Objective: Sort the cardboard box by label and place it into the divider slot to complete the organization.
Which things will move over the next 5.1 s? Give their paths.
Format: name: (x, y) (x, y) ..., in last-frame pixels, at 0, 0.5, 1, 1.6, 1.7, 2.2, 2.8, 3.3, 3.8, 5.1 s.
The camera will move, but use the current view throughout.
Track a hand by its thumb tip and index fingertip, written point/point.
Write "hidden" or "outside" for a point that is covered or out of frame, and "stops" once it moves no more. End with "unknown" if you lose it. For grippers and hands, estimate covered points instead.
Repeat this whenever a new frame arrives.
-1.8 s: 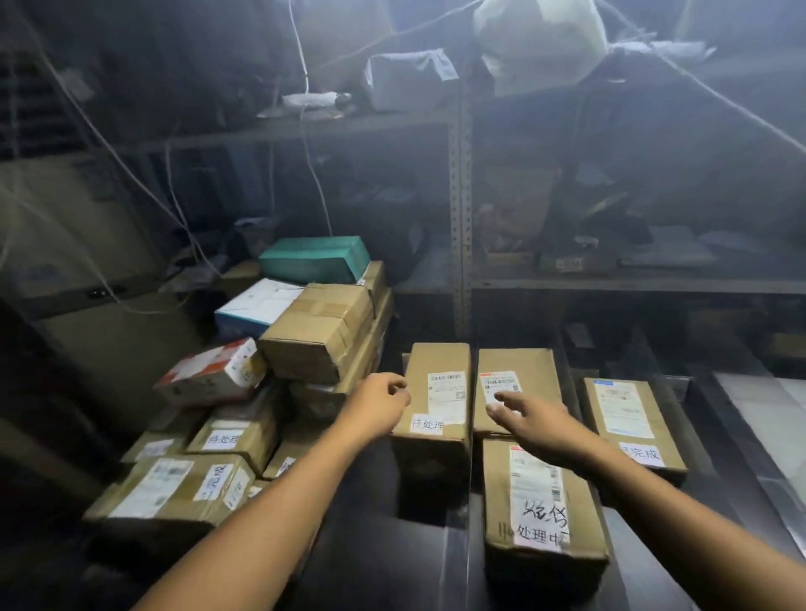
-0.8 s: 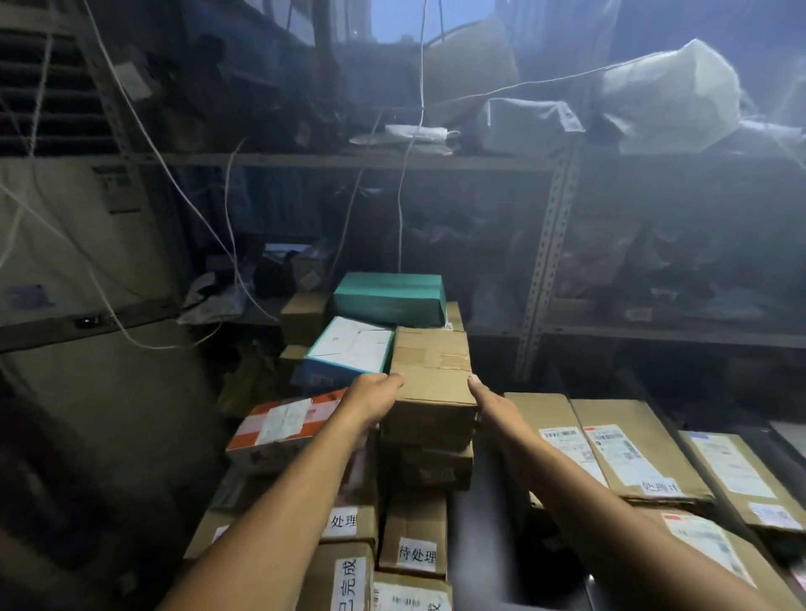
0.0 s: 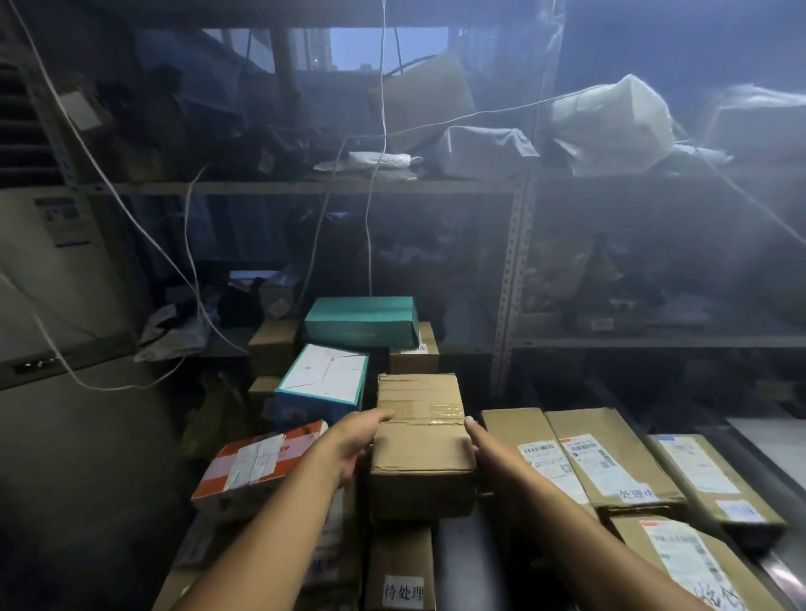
creased brown box labeled 异常件: (422, 443) (422, 364) (413, 309) (424, 349) (433, 356) (452, 364) (533, 375) outside outside outside
left hand: (397, 412)/(402, 423) (404, 362)/(405, 353) (363, 322)/(393, 331) (364, 322)/(405, 336) (376, 336)/(393, 342) (380, 370)/(394, 342) (425, 311)/(463, 331) (731, 335)/(766, 357) outside (759, 417)/(749, 424)
right hand: (462, 407)/(450, 439) (483, 359)/(471, 338) (475, 318)/(481, 278) (480, 351)/(458, 366) (481, 352)/(464, 360) (512, 333)/(479, 345) (611, 330)/(551, 349) outside outside outside

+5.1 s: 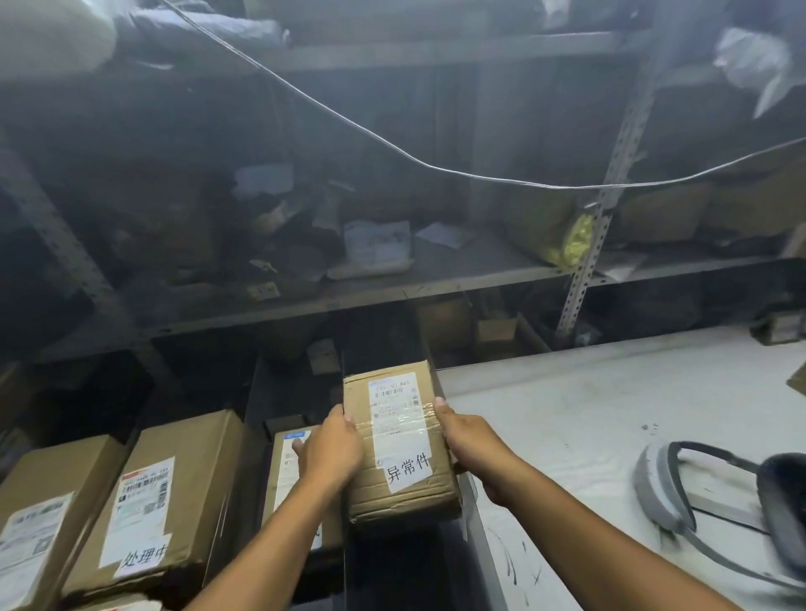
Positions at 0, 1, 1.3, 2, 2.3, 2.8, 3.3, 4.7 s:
creased brown box labeled 异常件: (398, 443) (407, 456) (406, 461) stops
left hand: (343, 412)/(349, 417) (414, 518)/(394, 442) (348, 451)/(332, 417) outside outside outside outside outside
right hand: (436, 398)/(416, 425) (452, 429)/(441, 433) (432, 417)/(434, 404) outside outside outside outside outside

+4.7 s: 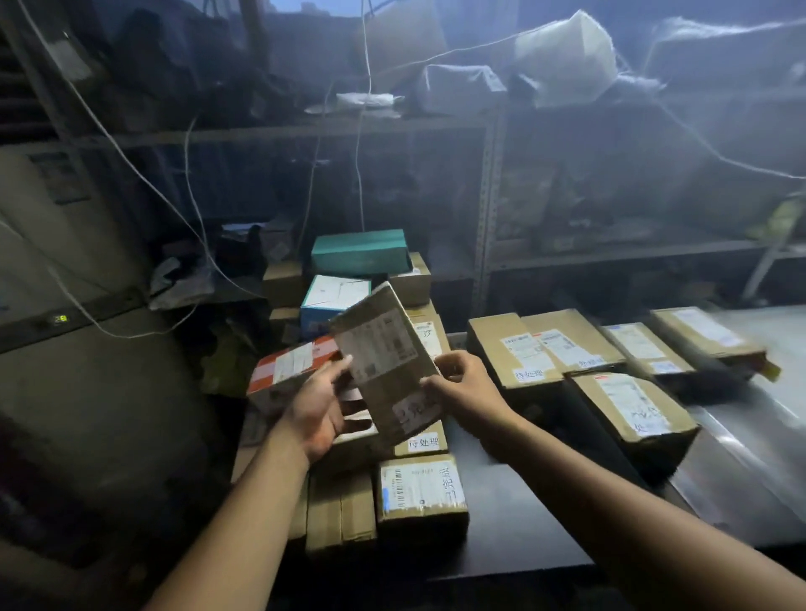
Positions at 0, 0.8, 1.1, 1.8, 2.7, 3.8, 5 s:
flat brown box labeled 已完成: (387, 364) (527, 346) (620, 324) (723, 382) (720, 425) stops
brown box labeled X46 处理中: (429, 340) (429, 340) (429, 340) (429, 340) (429, 340) (429, 340) (427, 368)
left hand: (350, 357)/(373, 362) (487, 320)/(506, 320) (584, 300)/(589, 295) (724, 364)/(729, 374) (738, 401)/(724, 402) (535, 329)/(523, 330) (398, 345)/(396, 371)
right hand: (421, 377)/(430, 359) (568, 347)/(557, 333) (666, 321)/(647, 313) (770, 353)/(751, 369) (767, 400)/(747, 393) (592, 316)/(583, 316) (466, 351)/(460, 375)

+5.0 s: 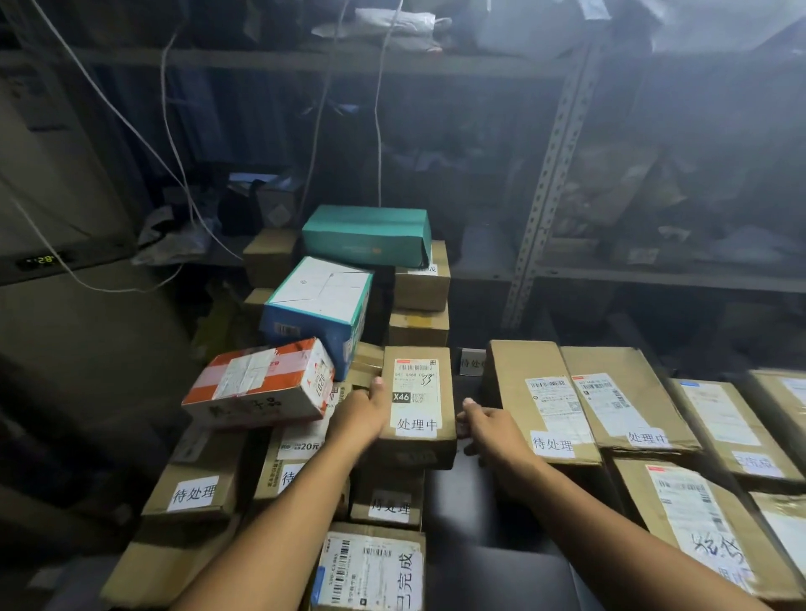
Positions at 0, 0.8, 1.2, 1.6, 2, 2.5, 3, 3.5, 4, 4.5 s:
brown box labeled X46 处理中: (417, 403) (478, 371) (610, 418) outside outside outside outside outside outside outside
left hand: (379, 374)/(375, 402) (432, 333)/(447, 354) (561, 369)/(570, 396) outside/(795, 546) outside outside outside outside outside (703, 580)/(663, 533)
right hand: (468, 399)/(455, 427) (536, 368)/(513, 386) (716, 413)/(665, 430) outside outside outside outside outside outside outside

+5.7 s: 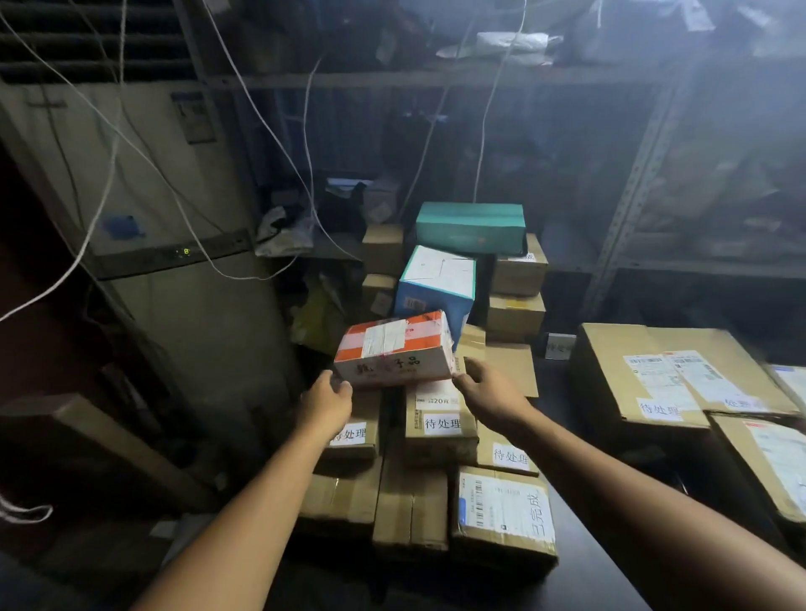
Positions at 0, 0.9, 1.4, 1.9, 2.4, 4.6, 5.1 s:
orange and white printed box: (395, 349) (420, 373) (428, 321) (447, 268) (450, 250) (425, 272) (459, 280)
left hand: (345, 381)/(333, 373) (345, 355)/(360, 366) (356, 293)/(384, 321) (358, 234)/(390, 257) (368, 235)/(395, 256) (393, 275)/(414, 263) (404, 298)/(416, 284)
right hand: (451, 369)/(459, 357) (506, 361)/(470, 380) (508, 301)/(485, 319) (532, 234)/(510, 257) (558, 211)/(529, 221) (512, 255)/(507, 235) (540, 247)/(491, 260)

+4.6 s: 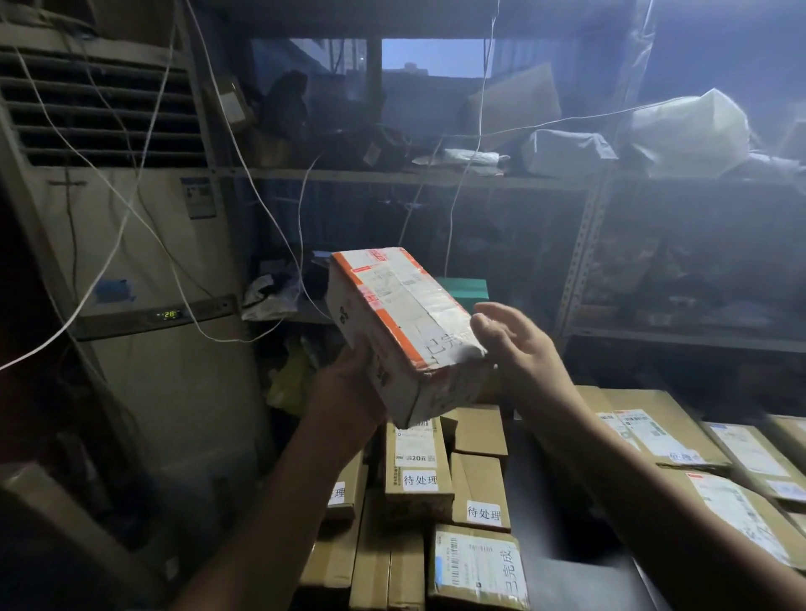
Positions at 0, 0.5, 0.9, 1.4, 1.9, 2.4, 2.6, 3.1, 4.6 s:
orange and white printed box: (405, 334) (435, 341) (490, 362) (677, 403) outside outside outside outside (736, 388)
left hand: (382, 336)/(396, 327) (387, 356)/(397, 345) (422, 318)/(456, 352) (582, 345)/(609, 371) outside outside (804, 406)/outside (796, 426)/(793, 422) (394, 358)/(386, 358)
right hand: (472, 321)/(469, 307) (493, 316)/(458, 326) (541, 346)/(506, 362) (705, 387)/(657, 391) outside outside outside outside (492, 369)/(491, 370)

